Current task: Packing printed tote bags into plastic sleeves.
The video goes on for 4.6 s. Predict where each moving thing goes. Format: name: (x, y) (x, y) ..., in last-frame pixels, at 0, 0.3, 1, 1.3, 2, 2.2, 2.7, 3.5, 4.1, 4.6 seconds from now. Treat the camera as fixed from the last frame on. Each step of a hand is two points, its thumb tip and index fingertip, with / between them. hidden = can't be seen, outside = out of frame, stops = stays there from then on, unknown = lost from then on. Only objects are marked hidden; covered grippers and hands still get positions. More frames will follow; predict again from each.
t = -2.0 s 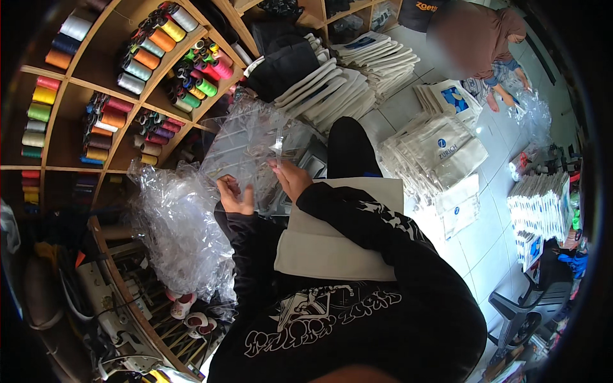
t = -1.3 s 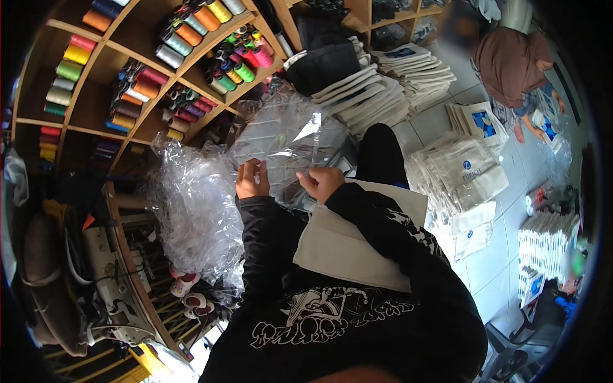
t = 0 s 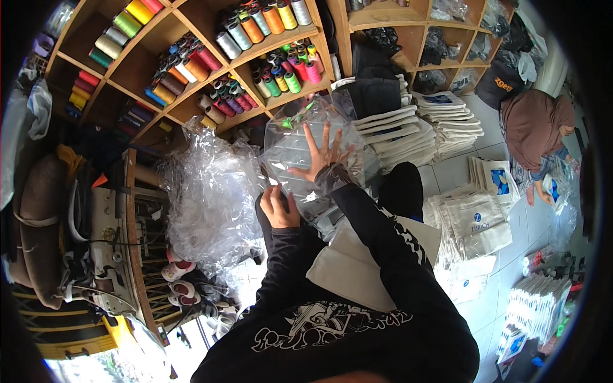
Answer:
cream tote bag with blue print: (369, 260) (369, 260) (369, 260) (369, 260) (369, 260) (369, 260) (377, 260) (396, 247) (390, 244) (386, 229)
clear plastic sleeve: (314, 153) (316, 151) (312, 154) (304, 154) (294, 155) (301, 155) (320, 168) stops
left hand: (288, 195)/(279, 186) (292, 202)/(280, 190) (306, 202)/(307, 196) (294, 205)/(295, 199) (296, 205)/(294, 200) (290, 192)/(288, 188) (292, 178)/(292, 177) (297, 182)/(293, 179) (301, 182)/(296, 182) (307, 182)/(302, 182)
right hand: (294, 172)/(308, 126) (294, 164)/(309, 122) (281, 162)/(278, 141) (278, 163)/(278, 130) (266, 166)/(263, 132) (286, 174)/(282, 146) (390, 304)/(388, 270) (419, 243)/(420, 244) (411, 274)/(407, 244) (423, 245)/(417, 229)

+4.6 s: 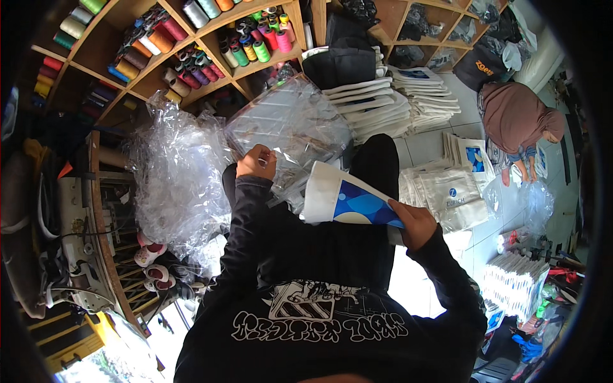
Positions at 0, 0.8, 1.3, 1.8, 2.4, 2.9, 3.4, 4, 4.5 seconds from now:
cream tote bag with blue print: (359, 201) (362, 167) (347, 170) (337, 161) (321, 159) (326, 150) (316, 170) (311, 164) (329, 157)
clear plastic sleeve: (289, 134) (281, 129) (283, 128) (281, 126) (268, 124) (262, 107) (276, 120) (278, 124) (282, 124)
left hand: (274, 153)/(268, 154) (294, 158)/(287, 152) (293, 143)/(290, 136) (295, 143)/(293, 136) (291, 142)/(288, 138) (307, 170)/(297, 154) (282, 136)/(269, 130) (312, 156)/(297, 137) (281, 162)/(282, 154)
right hand: (400, 219)/(394, 202) (386, 178)/(389, 171) (371, 186)/(373, 175) (362, 181)/(365, 167) (348, 185)/(349, 165) (347, 176)/(352, 160) (341, 190)/(334, 169) (335, 186)/(330, 164) (350, 172)/(356, 158)

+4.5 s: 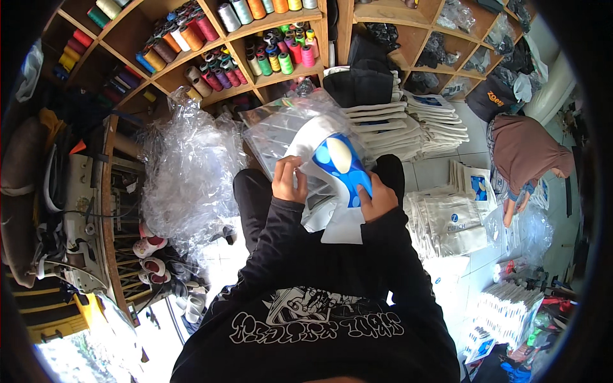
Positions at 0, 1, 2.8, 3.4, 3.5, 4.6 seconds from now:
cream tote bag with blue print: (343, 170) (365, 219) (375, 235) (374, 239) (374, 240) (368, 248)
clear plastic sleeve: (302, 134) (365, 182) (383, 206) (382, 208) (383, 210) (378, 226)
left hand: (297, 171)/(299, 163) (330, 202)/(325, 199) (333, 219)/(336, 222) (341, 212)/(339, 213) (340, 212)/(338, 213) (318, 239)/(318, 233)
right hand: (361, 186)/(367, 175) (388, 230)/(401, 222) (412, 242)/(410, 245) (412, 251)/(410, 252) (412, 253)/(411, 255) (404, 286)/(407, 279)

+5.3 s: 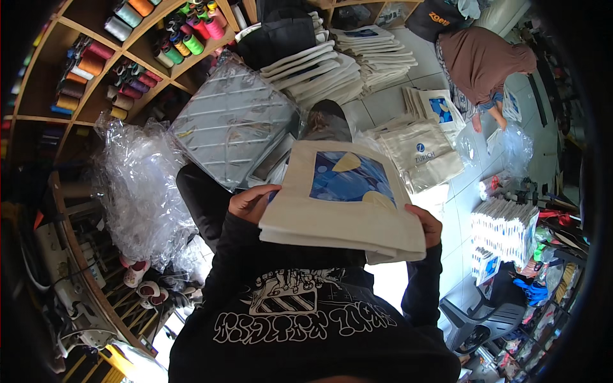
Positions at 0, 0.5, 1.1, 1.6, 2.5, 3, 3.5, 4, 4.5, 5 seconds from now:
cream tote bag with blue print: (343, 191) (356, 155) (337, 146) (263, 149) (163, 119) (154, 28) (221, 110) (229, 108) stops
clear plastic sleeve: (343, 172) (356, 174) (339, 176) (272, 188) (159, 109) (154, 28) (223, 115) (230, 113) stops
left hand: (270, 198)/(276, 187) (261, 156)/(262, 149) (211, 163)/(211, 159) (122, 181)/(123, 170) (58, 136)/(64, 129) (89, 96)/(90, 94) (203, 187)/(200, 183) (287, 154)/(285, 147) stops
right hand: (406, 223)/(406, 208) (431, 184)/(434, 180) (430, 208)/(437, 207) (455, 183)/(454, 184) outside outside (303, 142)/(299, 133) (293, 152)/(295, 139) stops

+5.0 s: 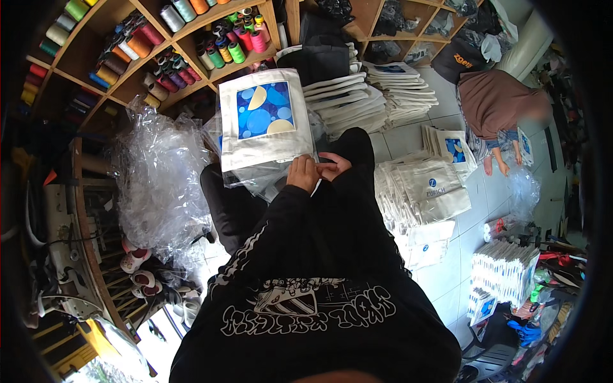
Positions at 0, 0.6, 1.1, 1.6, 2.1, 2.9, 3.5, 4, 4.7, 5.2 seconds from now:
thin adhesive backing strip: hidden hidden hidden hidden hidden hidden (301, 169) (148, 259) hidden hidden
left hand: (314, 168)/(313, 161) (313, 168)/(312, 164) (313, 168)/(311, 162) (311, 169)/(311, 164) (314, 171)/(314, 164) (312, 170)/(310, 166) (301, 169)/(297, 165) (146, 275)/(140, 271) (216, 199)/(206, 193) (233, 185)/(229, 182)

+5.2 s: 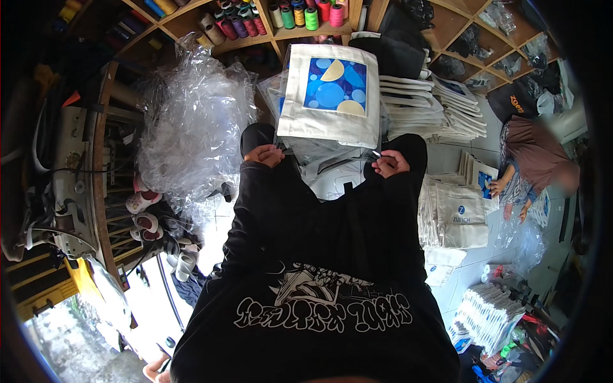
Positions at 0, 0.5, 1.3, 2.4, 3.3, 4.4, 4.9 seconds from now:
left hand: (278, 152)/(274, 147) (267, 156)/(261, 142) (274, 145)/(273, 137) (274, 144)/(272, 140) (275, 134)/(277, 139) (272, 132)/(276, 132) (271, 133)/(272, 134)
right hand: (379, 160)/(381, 153) (384, 165)/(386, 155) (377, 157)/(379, 150) (379, 153)/(381, 151) (379, 144)/(379, 153) (382, 145)/(378, 146) (377, 143)/(374, 145)

